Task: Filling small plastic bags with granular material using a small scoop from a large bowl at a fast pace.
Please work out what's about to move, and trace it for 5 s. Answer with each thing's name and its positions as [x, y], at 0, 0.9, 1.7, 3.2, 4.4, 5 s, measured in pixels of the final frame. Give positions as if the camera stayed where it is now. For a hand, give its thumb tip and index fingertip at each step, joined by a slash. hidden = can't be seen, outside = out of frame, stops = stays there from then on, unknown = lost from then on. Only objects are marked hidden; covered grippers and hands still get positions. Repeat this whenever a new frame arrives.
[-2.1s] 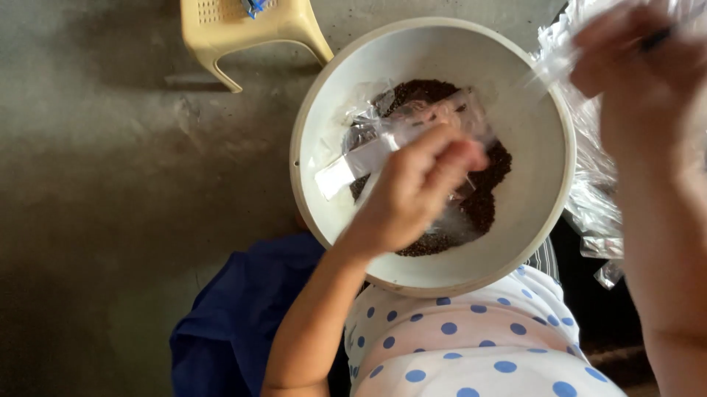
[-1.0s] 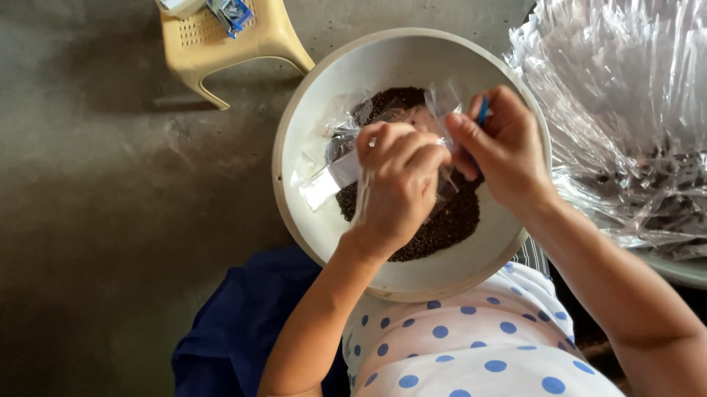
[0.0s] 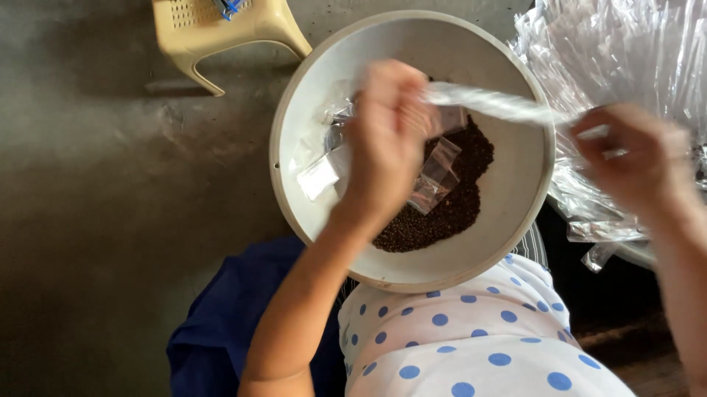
small blue scoop: [602, 149] [468, 127] [499, 138] [472, 147] hidden [421, 153]
narrow clear plastic bag: hidden [409, 143] [456, 187] [436, 138] hidden hidden
narrow clear plastic bag: hidden hidden hidden hidden [457, 105] [346, 179]
left hand: [426, 98]/[426, 93] [460, 131]/[459, 118] [487, 198]/[462, 167] [451, 132]/[450, 114] [456, 118]/[462, 115] [396, 194]/[300, 164]
right hand: [575, 140]/[575, 134] [445, 152]/[431, 147] [502, 119]/[499, 136] [447, 150]/[451, 135] [703, 93]/[672, 108] [420, 171]/[417, 175]

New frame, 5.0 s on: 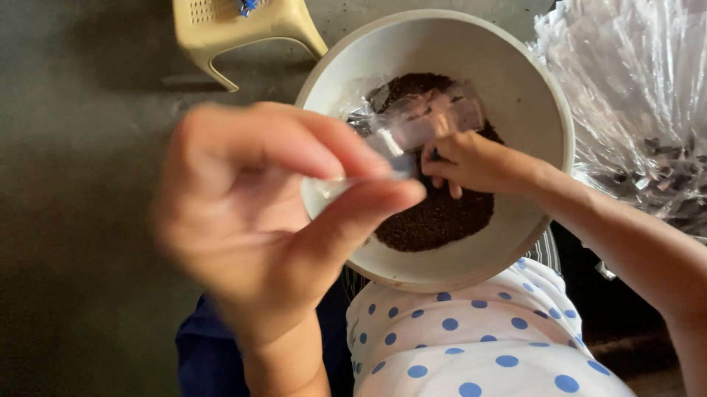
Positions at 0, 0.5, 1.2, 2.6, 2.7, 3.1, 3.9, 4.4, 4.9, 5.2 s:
small blue scoop: [434, 153] [499, 138] [633, 55] [514, 184] [555, 178] outside [429, 150] [500, 108] [597, 29] [447, 227]
narrow clear plastic bag: [370, 180] [458, 184] [513, 103] [424, 109] [461, 90] hidden hidden hidden hidden hidden
narrow clear plastic bag: hidden hidden hidden hidden hidden hidden [383, 200] [441, 109] [494, 90] [406, 175]
left hand: [418, 196]/[326, 164] [482, 194]/[454, 159] [448, 160]/[453, 166] [373, 34]/[371, 41] [405, 12]/[409, 11] [464, 135]/[464, 140] [415, 205]/[351, 186] [443, 181]/[418, 151] [445, 163]/[452, 158] [391, 131]/[391, 112]
right hand: [432, 172]/[430, 176] [508, 114]/[495, 130] [586, 63]/[566, 85] [481, 173]/[477, 175] [526, 159]/[522, 161] outside [426, 165]/[420, 167] [493, 115]/[481, 120] [562, 49]/[539, 64] [454, 209]/[433, 212]

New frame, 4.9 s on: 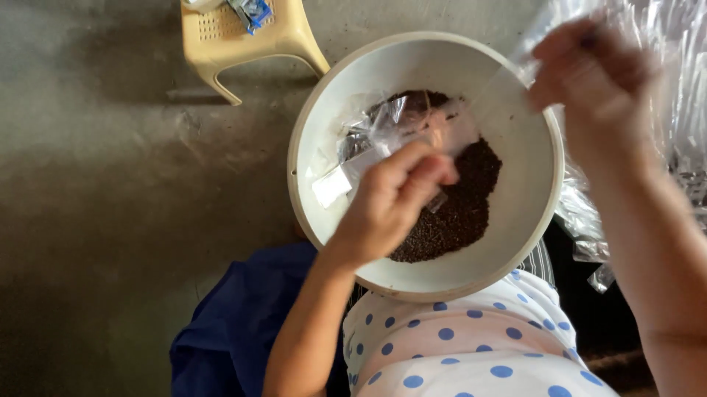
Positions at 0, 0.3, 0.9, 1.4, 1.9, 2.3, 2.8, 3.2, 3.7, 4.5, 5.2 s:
small blue scoop: [588, 44] [445, 232] [501, 125] [486, 199] outside [479, 155] [449, 124] [461, 132] [486, 145] [556, 128] [475, 150]
narrow clear plastic bag: [492, 99] [406, 181] [453, 152] [397, 134] hidden hidden hidden hidden hidden hidden hidden
narrow clear plastic bag: hidden hidden hidden hidden [418, 184] [432, 151] [379, 142] [364, 186] [456, 193] [450, 122] [440, 161]
left hand: [444, 169]/[451, 164] [391, 137]/[391, 119] [448, 164]/[443, 152] [350, 79]/[355, 86] [415, 100]/[412, 107] [447, 98]/[441, 67] [428, 133]/[416, 108] [441, 201]/[361, 171] [478, 207]/[452, 166] [408, 128]/[413, 123] [443, 161]/[434, 153]
right hand: [555, 62]/[534, 76] [452, 215]/[431, 217] [458, 152]/[465, 152] [458, 190]/[455, 191] [691, 131]/[684, 122] [491, 132]/[481, 95] [417, 149]/[409, 141] [460, 156]/[447, 135] [502, 124]/[486, 140] [514, 139]/[513, 129] [442, 164]/[444, 156]

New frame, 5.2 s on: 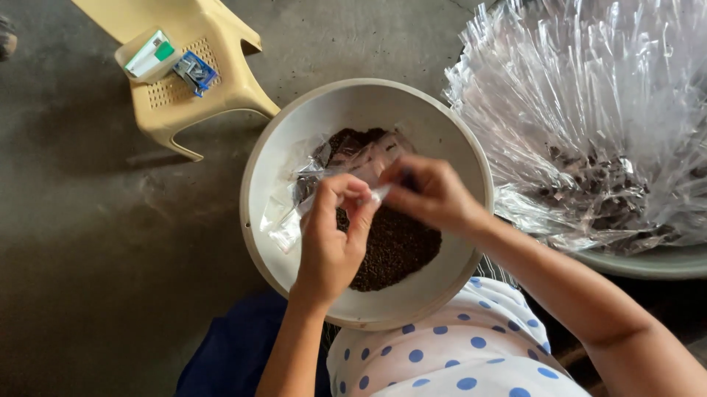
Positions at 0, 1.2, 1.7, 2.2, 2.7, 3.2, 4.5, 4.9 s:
small blue scoop: [409, 180] hidden [376, 176] [394, 160] [417, 159] hidden [435, 173] [413, 198]
narrow clear plastic bag: hidden [390, 141] [291, 238] [294, 262] [384, 241] [332, 208] [393, 192] [370, 183]
left hand: [376, 197]/[365, 191] [403, 163]/[405, 164] [338, 231]/[301, 216] [330, 277]/[271, 272] [405, 249]/[378, 230] [376, 206]/[338, 185] [382, 202]/[377, 193] [356, 175]/[366, 182]
right hand: [382, 197]/[383, 189] [622, 124]/[600, 140] [376, 195]/[371, 188] [393, 184]/[388, 184] [407, 151]/[405, 170] [389, 223]/[380, 205] [408, 201]/[411, 204] [390, 190]/[386, 190]

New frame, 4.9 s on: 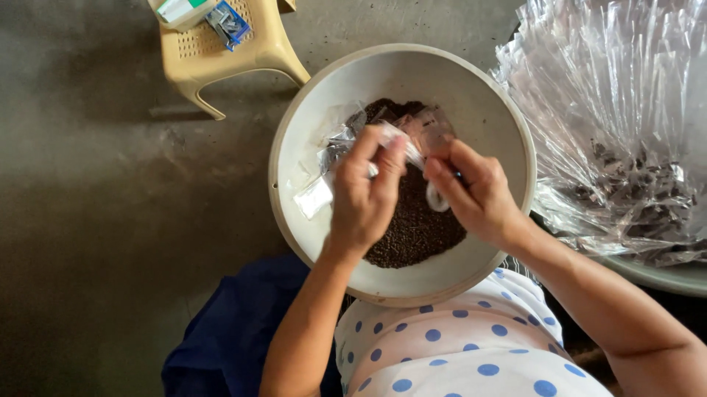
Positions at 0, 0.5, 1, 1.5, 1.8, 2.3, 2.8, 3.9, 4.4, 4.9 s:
small blue scoop: [455, 175] [672, 149] [458, 167] [421, 159] [448, 159] [584, 50] [456, 172] [491, 202] [444, 173] [408, 151]
narrow clear plastic bag: hidden hidden hidden [377, 202] [414, 212] [475, 115] [444, 139] [397, 130] hidden hidden
narrow clear plastic bag: hidden hidden hidden hidden hidden hidden hidden hidden [441, 139] [348, 221]
left hand: [402, 143]/[411, 152] [450, 128]/[448, 130] [439, 144]/[439, 133] [404, 219]/[353, 206] [443, 221]/[419, 194] [421, 180]/[430, 182] [417, 167]/[430, 147] [333, 64]/[331, 66] [438, 143]/[437, 152] [380, 228]/[323, 209]
right hand: [432, 164]/[426, 165] [636, 137]/[640, 142] [475, 143]/[463, 122] [412, 177]/[407, 183] [445, 145]/[445, 158] [517, 85]/[526, 88] [440, 136]/[432, 141] [464, 185]/[461, 187] [665, 123]/[637, 135] [412, 174]/[396, 165]

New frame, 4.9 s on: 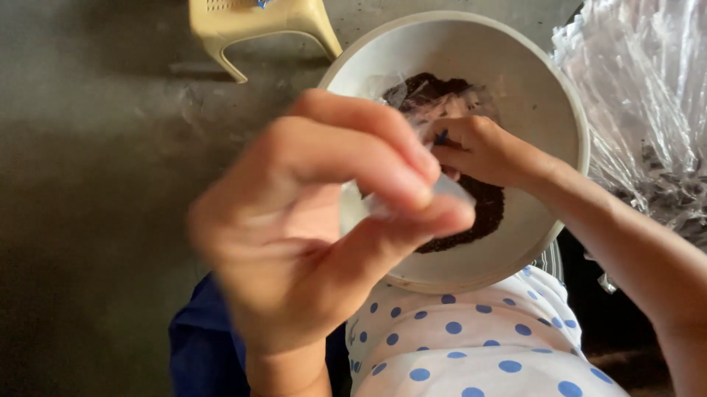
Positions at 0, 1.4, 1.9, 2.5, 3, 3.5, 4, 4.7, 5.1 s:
small blue scoop: [442, 138] [628, 115] [519, 123] [526, 153] [694, 153] [491, 131] [452, 140] [487, 167] [488, 218]
narrow clear plastic bag: [442, 193] [503, 121] [477, 115] [475, 147] hidden hidden hidden hidden hidden
narrow clear plastic bag: hidden hidden hidden hidden hidden [444, 138] [432, 185] [475, 176] [434, 158]
left hand: [471, 205]/[422, 176] [450, 130]/[456, 127] [455, 139]/[485, 137] [496, 165]/[484, 141] [479, 103]/[487, 112] [487, 121]/[492, 107] [459, 211]/[407, 189] [520, 183]/[490, 104] [421, 114]/[424, 105]
right hand: [443, 163]/[427, 151] [555, 119]/[548, 132] [478, 123]/[493, 117] [482, 155]/[484, 127] [670, 143]/[675, 142] [478, 143]/[471, 118] [450, 172]/[443, 173] [493, 164]/[473, 159] [485, 198]/[472, 204]

